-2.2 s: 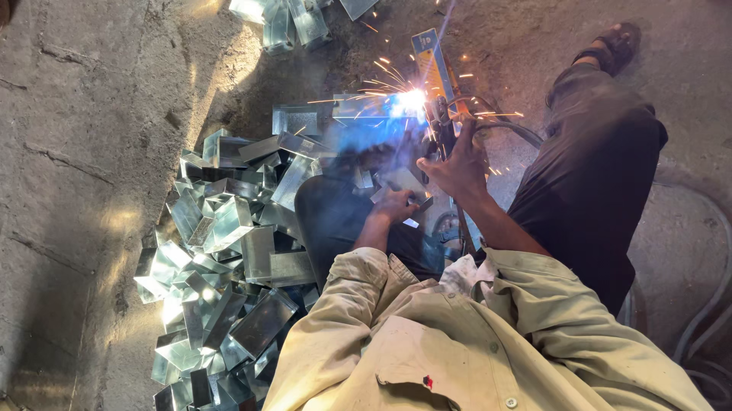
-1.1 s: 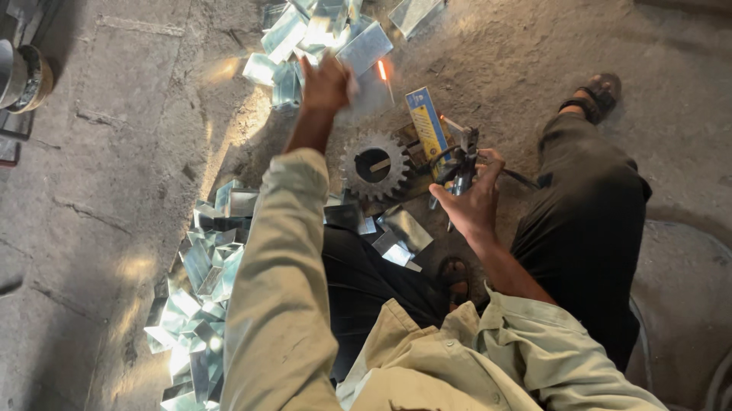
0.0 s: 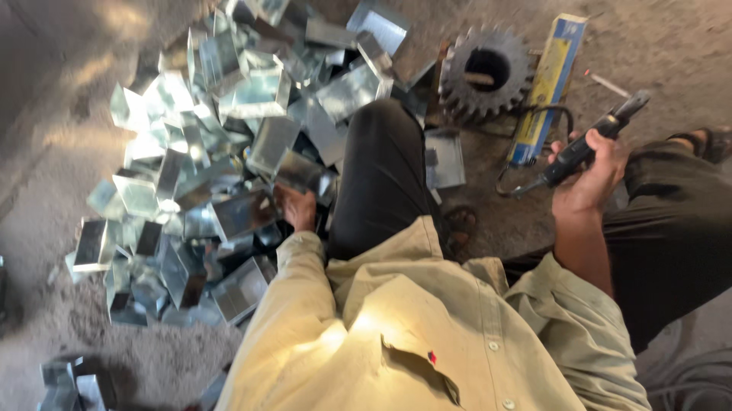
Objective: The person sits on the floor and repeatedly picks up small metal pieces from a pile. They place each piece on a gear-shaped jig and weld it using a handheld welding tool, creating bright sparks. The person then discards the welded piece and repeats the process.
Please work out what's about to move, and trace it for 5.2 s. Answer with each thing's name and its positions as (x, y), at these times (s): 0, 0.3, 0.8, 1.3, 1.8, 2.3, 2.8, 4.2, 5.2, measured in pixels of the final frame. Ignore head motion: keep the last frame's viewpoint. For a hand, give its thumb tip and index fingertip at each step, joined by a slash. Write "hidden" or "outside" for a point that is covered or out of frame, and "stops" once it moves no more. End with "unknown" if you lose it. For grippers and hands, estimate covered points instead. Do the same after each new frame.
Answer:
black welding electrode holder: (589, 143) (594, 148) (583, 150) (585, 147) (585, 126) (585, 120) (522, 131) (575, 139) (533, 138)
folded shiny metal piece: (245, 213) (251, 206) (263, 203) (300, 144) (527, 47) (542, 61) (527, 66) (527, 66) (531, 43)
left hand: (308, 188)/(270, 182) (304, 192)/(273, 196) (278, 218)/(276, 218) (294, 146)/(281, 153) (510, 82)/(516, 30) (495, 92)/(511, 49) (444, 97)/(444, 84) (421, 83)/(420, 76) (484, 57)/(496, 23)
right hand: (603, 137)/(599, 133) (615, 137)/(581, 139) (596, 135)/(583, 139) (581, 141)/(596, 134) (533, 144)/(597, 124) (532, 142)/(600, 119) (493, 159)/(542, 122) (532, 159)/(601, 129) (503, 161)/(546, 130)

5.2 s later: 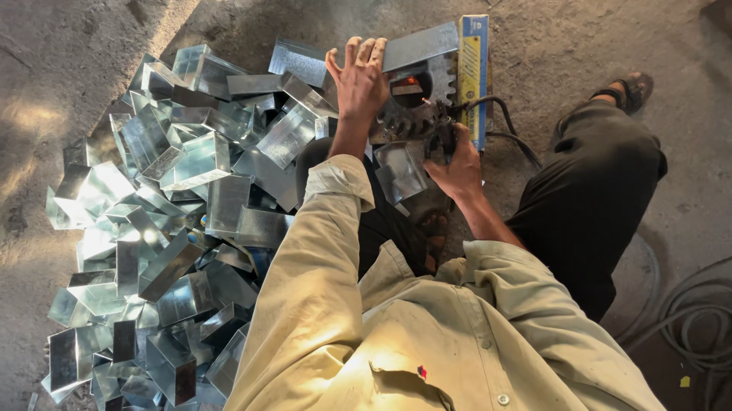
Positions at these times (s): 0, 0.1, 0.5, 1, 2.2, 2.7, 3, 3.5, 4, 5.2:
black welding electrode holder: (445, 134) (441, 132) (437, 132) (436, 131) (438, 130) (457, 116) (435, 130) (438, 136) (440, 137) (460, 134)
left hand: (380, 73)/(381, 41) (377, 73)/(381, 42) (381, 95)/(366, 70) (368, 113)/(358, 97) (347, 109)/(336, 97) (331, 108)/(318, 99) (332, 107)/(317, 97) (333, 108)/(318, 97) (335, 107)/(320, 97) (340, 109)/(327, 98)
right hand: (427, 161)/(454, 124) (425, 160)/(450, 123) (419, 161)/(447, 125) (423, 160)/(446, 125) (420, 163)/(453, 120) (433, 133)/(470, 107) (415, 153)/(443, 110) (423, 164)/(452, 118) (426, 170)/(454, 123) (444, 156)/(470, 129)

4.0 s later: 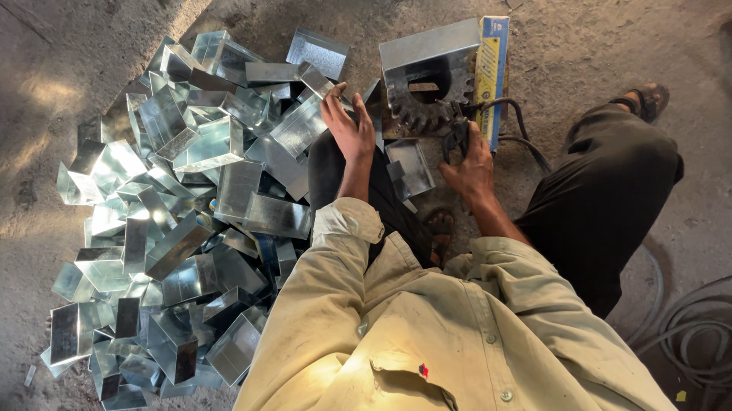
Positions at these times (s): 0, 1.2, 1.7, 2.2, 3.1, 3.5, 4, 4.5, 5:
black welding electrode holder: (459, 134) (479, 132) (475, 131) (526, 112) (514, 106) (513, 107) (512, 111) (518, 111) (539, 103)
left hand: (356, 97)/(342, 86) (362, 99)/(350, 87) (362, 99)/(350, 86) (392, 89)/(381, 66) (411, 68)/(420, 39) (403, 102)/(398, 79) (393, 125)/(392, 105) (393, 122)/(386, 102) (388, 119)/(381, 98)
right hand: (442, 165)/(474, 120) (461, 153)/(489, 127) (465, 147)/(480, 128) (511, 120)/(537, 106) (488, 133)/(528, 99) (484, 135)/(525, 100) (484, 137)/(524, 103) (488, 137)/(528, 106) (503, 128)/(551, 102)

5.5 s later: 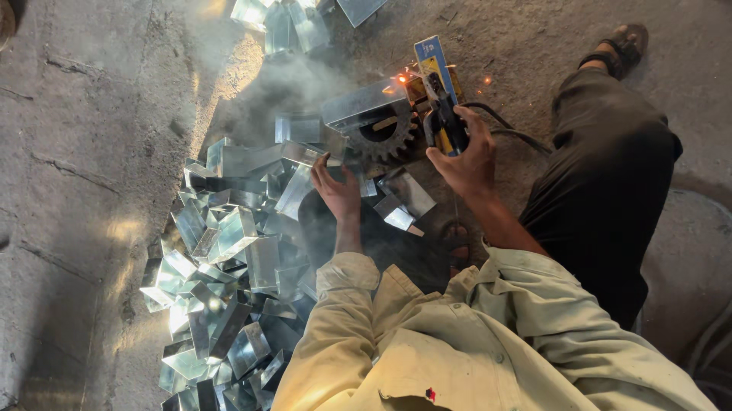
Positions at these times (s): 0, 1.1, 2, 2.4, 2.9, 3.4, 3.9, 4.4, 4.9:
black welding electrode holder: (448, 116) (459, 106) (459, 105) (438, 117) (441, 128) stops
folded shiny metal piece: (365, 106) (365, 106) (348, 82) (358, 96) stops
left hand: (343, 167)/(327, 153) (341, 164)/(325, 152) (354, 92)/(344, 88) (356, 102)/(359, 102) (363, 146)/(365, 148) (362, 166)/(362, 164) stops
right hand: (431, 149)/(457, 108) (437, 140)/(465, 103) (437, 140)/(467, 100) (429, 153)/(449, 110) (432, 158)/(448, 117) stops

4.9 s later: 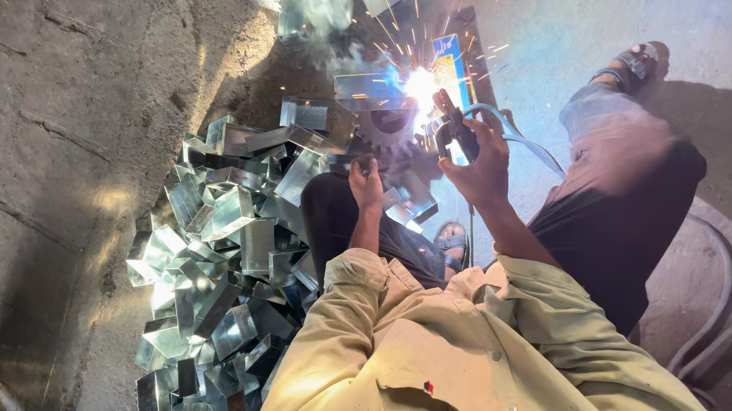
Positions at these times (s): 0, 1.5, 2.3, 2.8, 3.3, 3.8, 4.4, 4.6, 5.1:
black welding electrode holder: (457, 128) (464, 110) (457, 115) (463, 124) (460, 120) (459, 121) (459, 119) (452, 126) (464, 135)
left hand: (373, 161)/(372, 157) (384, 98)/(385, 84) (390, 113)/(383, 72) (388, 167)/(381, 149) (378, 163)/(368, 150) (379, 165)/(372, 153) stops
right hand: (443, 159)/(464, 122) (447, 140)/(474, 104) (444, 146)/(466, 107) (444, 148)/(468, 109) (444, 151)/(468, 111) (445, 150)/(468, 113) (443, 149)/(469, 114) (445, 166)/(458, 119) (468, 133)/(466, 117)

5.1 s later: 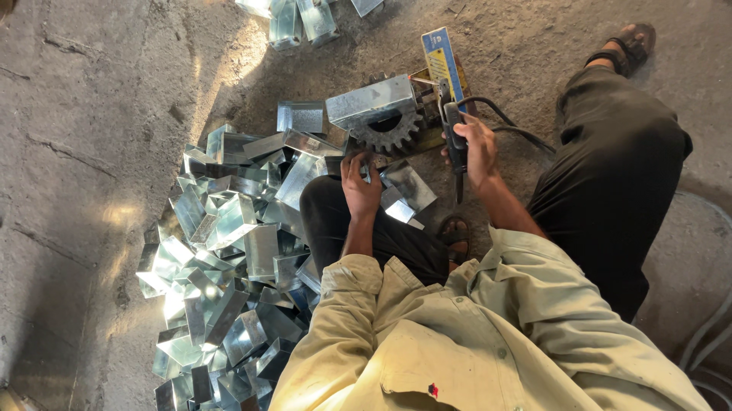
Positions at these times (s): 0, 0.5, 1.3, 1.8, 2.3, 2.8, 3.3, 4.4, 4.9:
black welding electrode holder: (454, 131) (459, 123) (452, 118) (449, 118) (450, 119) (460, 111) (459, 105) (441, 110) (443, 113)
folded shiny metal piece: (371, 102) (371, 102) (371, 102) (371, 102) (371, 102) (371, 102) (361, 65) (362, 82) (362, 82)
left hand: (373, 166)/(366, 154) (374, 164)/(368, 154) (373, 165)/(366, 153) (373, 167)/(369, 154) (377, 168)/(367, 155) (363, 150)/(350, 136) (369, 89)/(349, 78) (381, 155)/(374, 151) (376, 159)/(368, 157)
right hand: (457, 129)/(455, 112) (441, 147)/(455, 108) (434, 149)/(457, 105) (434, 150)/(456, 107) (437, 153)/(457, 108) (443, 142)/(471, 98) (442, 137)/(470, 93) (434, 145)/(449, 100) (433, 148)/(449, 103)

